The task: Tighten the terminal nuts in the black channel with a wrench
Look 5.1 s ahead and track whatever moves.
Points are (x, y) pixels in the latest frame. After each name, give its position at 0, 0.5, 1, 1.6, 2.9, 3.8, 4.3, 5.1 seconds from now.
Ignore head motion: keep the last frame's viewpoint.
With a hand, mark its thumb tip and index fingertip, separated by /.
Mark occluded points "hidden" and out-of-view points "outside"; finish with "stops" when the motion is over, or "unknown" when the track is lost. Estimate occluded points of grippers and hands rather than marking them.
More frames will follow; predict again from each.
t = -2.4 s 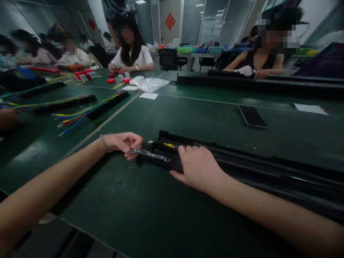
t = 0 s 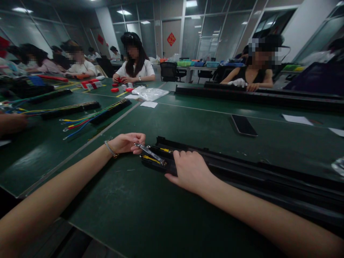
silver metal wrench: (150, 153) (151, 153) (151, 153) (147, 159) (147, 158) (146, 161) (151, 154) (147, 158)
left hand: (138, 141)/(140, 143) (137, 142)/(141, 143) (136, 144)/(140, 144) (131, 152)/(133, 153) (129, 143)/(133, 151) (126, 151)/(131, 157) (137, 141)/(146, 146) (135, 149)/(136, 152)

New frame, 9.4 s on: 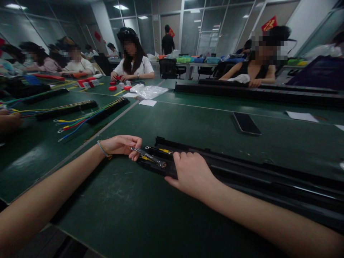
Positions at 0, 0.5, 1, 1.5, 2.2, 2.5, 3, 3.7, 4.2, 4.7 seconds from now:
left hand: (137, 145)/(136, 148) (137, 146)/(137, 148) (138, 147)/(138, 150) (138, 148)/(138, 150) (139, 148)/(139, 150) (140, 149)/(141, 151) stops

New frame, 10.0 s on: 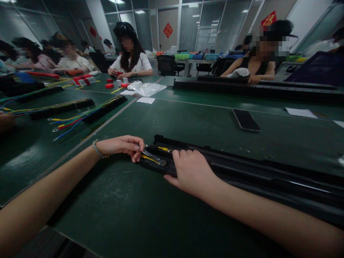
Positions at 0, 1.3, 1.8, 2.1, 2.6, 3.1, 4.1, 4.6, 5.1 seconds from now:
left hand: (140, 149)/(143, 151) (141, 149)/(143, 151) (141, 149)/(143, 151) (140, 148)/(142, 150) (136, 156)/(137, 156) (137, 150)/(143, 148) (133, 155)/(136, 155) (138, 143)/(142, 146) (133, 151)/(137, 153)

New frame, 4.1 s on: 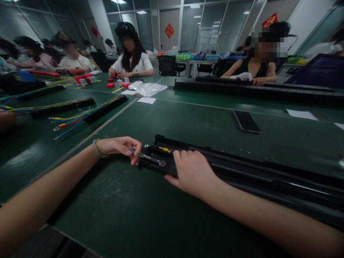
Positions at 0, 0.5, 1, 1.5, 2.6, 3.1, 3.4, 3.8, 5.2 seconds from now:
left hand: (134, 155)/(136, 155) (139, 143)/(143, 146) (134, 151)/(138, 153) (134, 150)/(141, 150) (129, 153)/(137, 154) (131, 152)/(138, 153) (130, 152)/(138, 153) (131, 152)/(138, 153) (135, 155)/(139, 156)

